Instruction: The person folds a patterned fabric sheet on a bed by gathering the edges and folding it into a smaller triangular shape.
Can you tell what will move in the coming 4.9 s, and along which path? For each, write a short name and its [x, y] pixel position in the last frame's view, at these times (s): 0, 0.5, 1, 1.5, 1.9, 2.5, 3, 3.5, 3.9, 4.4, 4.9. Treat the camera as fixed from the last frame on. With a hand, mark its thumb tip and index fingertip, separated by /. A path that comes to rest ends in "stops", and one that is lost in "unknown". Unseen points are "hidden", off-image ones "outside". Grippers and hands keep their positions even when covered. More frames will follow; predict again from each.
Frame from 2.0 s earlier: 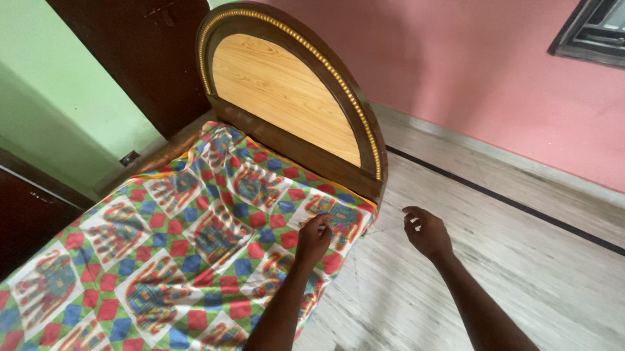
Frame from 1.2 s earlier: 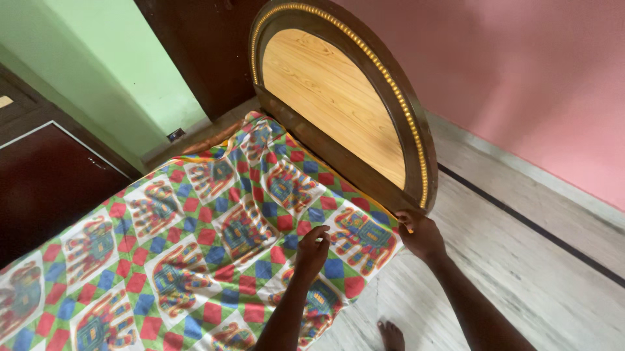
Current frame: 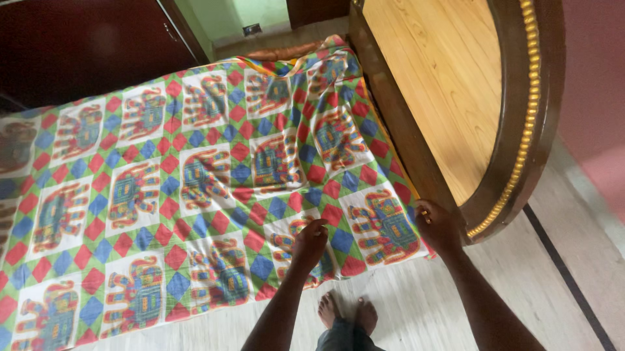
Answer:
colorful elephant-patterned bedsheet: [200, 190] [200, 190] [200, 190] [200, 190] [200, 190] [200, 190] [200, 190] [289, 225] [264, 221] [260, 211] [248, 200]
left hand: [325, 229]/[327, 220] [308, 236]/[309, 230] [309, 250]/[308, 241] [346, 268]/[346, 263] [359, 270]/[360, 267] [344, 271]/[335, 266] [344, 262]/[342, 262] [346, 283]/[343, 277] [322, 264]/[320, 263] [326, 253]/[325, 251] [384, 264]/[370, 255]
right hand: [417, 211]/[416, 202] [397, 216]/[396, 207] [391, 221]/[390, 214] [425, 236]/[423, 231] [422, 248]/[419, 242] [414, 251]/[419, 241] [428, 256]/[416, 244] [417, 272]/[416, 273] [426, 319]/[427, 320] [414, 221]/[395, 225] [401, 211]/[388, 204]

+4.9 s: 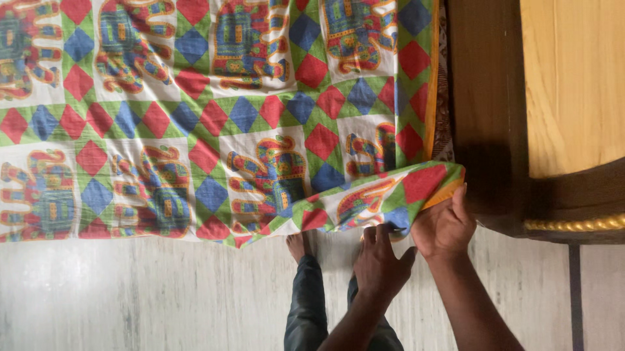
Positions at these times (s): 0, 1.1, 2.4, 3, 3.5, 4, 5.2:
colorful elephant-patterned bedsheet: [223, 117] [225, 115] [199, 116] [169, 111] [165, 125] [148, 141] [130, 142]
left hand: [410, 247]/[392, 230] [393, 222]/[391, 213] [422, 197]/[409, 191] [377, 226]/[374, 217] [412, 250]/[398, 233] [342, 248]/[336, 237] [314, 160]/[324, 142]
right hand: [466, 185]/[444, 164] [415, 217]/[414, 209] [434, 207]/[421, 184] [456, 208]/[454, 186] [505, 185]/[480, 179] [606, 150]/[611, 132] [609, 116]/outside

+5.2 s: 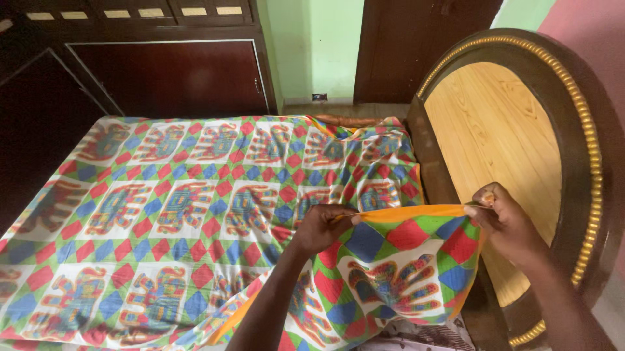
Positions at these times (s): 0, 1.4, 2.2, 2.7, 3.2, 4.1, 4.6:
colorful elephant-patterned bedsheet: [239, 224] [206, 225] [223, 218] [240, 216] [257, 214] [270, 208] [258, 204]
left hand: [360, 222]/[362, 219] [363, 184]/[363, 182] [376, 180]/[375, 176] [379, 190]/[370, 183] [351, 195]/[349, 193] [386, 146]/[388, 148] [375, 145]/[379, 145]
right hand: [468, 208]/[474, 206] [368, 194]/[377, 168] [370, 196]/[380, 173] [395, 168]/[394, 160] [407, 159]/[412, 146] [397, 137]/[395, 141] [397, 128]/[380, 134]

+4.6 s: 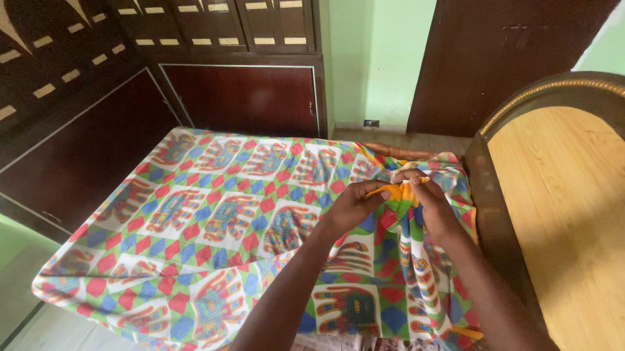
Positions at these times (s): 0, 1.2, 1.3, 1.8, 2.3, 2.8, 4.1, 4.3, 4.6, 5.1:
colorful elephant-patterned bedsheet: [262, 239] [238, 236] [235, 237] [223, 229] [218, 229] [218, 229] [224, 226] [218, 228] [211, 230] [196, 226]
left hand: [388, 194]/[395, 192] [338, 203]/[342, 194] [338, 194]/[342, 185] [344, 185]/[345, 196] [331, 187]/[330, 184] [316, 203]/[318, 203] [297, 193]/[295, 184] [283, 207]/[286, 200] [256, 214]/[260, 205] [250, 185]/[252, 182]
right hand: [414, 179]/[397, 182] [409, 170]/[407, 177] [398, 170]/[397, 180] [354, 176]/[352, 185] [339, 181]/[344, 182] [342, 180]/[336, 177] [309, 172]/[309, 176] [299, 171]/[299, 174] [289, 171]/[290, 175] [260, 179]/[255, 179]

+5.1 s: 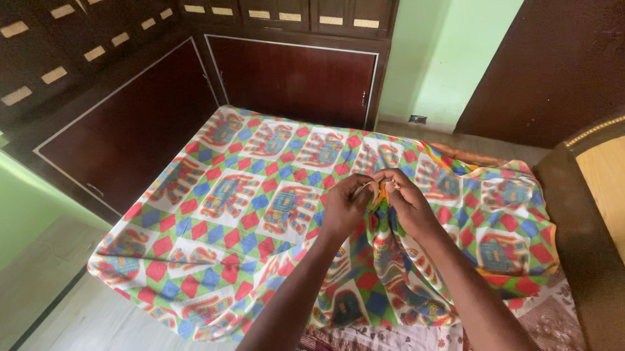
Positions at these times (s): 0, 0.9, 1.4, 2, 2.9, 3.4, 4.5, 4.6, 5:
colorful elephant-patterned bedsheet: [308, 226] [283, 216] [286, 213] [295, 206] [303, 214] [311, 216] [285, 213] [280, 216] [267, 215]
left hand: [372, 187]/[372, 183] [347, 205]/[349, 202] [334, 188]/[335, 186] [348, 180]/[350, 171] [293, 189]/[295, 178] [313, 174]/[308, 173] [284, 179]/[286, 170] [285, 170]/[286, 164] [295, 162]/[298, 158]
right hand: [388, 183]/[375, 180] [378, 173]/[377, 176] [375, 181]/[375, 186] [358, 165]/[354, 167] [341, 170]/[340, 180] [321, 168]/[311, 163] [335, 160]/[330, 163] [332, 163]/[326, 167] [318, 158]/[312, 161]

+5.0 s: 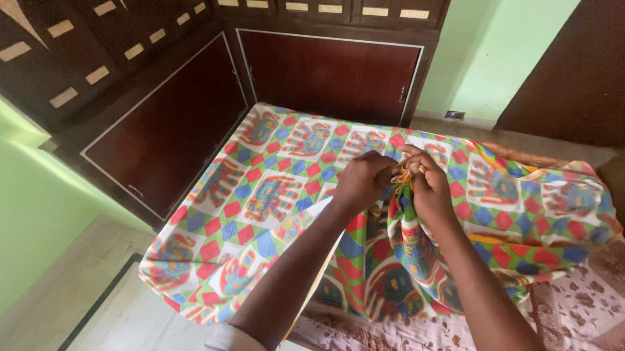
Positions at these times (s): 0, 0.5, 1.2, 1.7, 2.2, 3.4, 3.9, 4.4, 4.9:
colorful elephant-patterned bedsheet: [356, 226] [329, 217] [364, 215] [374, 214] [367, 224] [345, 214] [341, 210] stops
left hand: [391, 170]/[395, 166] [389, 190]/[387, 178] [363, 168]/[370, 160] [389, 162]/[389, 157] [378, 191]/[376, 169] [339, 178]/[342, 166] [350, 159]/[353, 155] [356, 159]/[346, 160] [347, 180]/[339, 167]
right hand: [413, 166]/[406, 169] [412, 172]/[406, 166] [433, 164]/[427, 165] [404, 162]/[399, 162] [402, 167]/[391, 160] [412, 151]/[405, 151] [384, 166]/[373, 163] [373, 161]/[365, 159] [382, 156]/[373, 154]

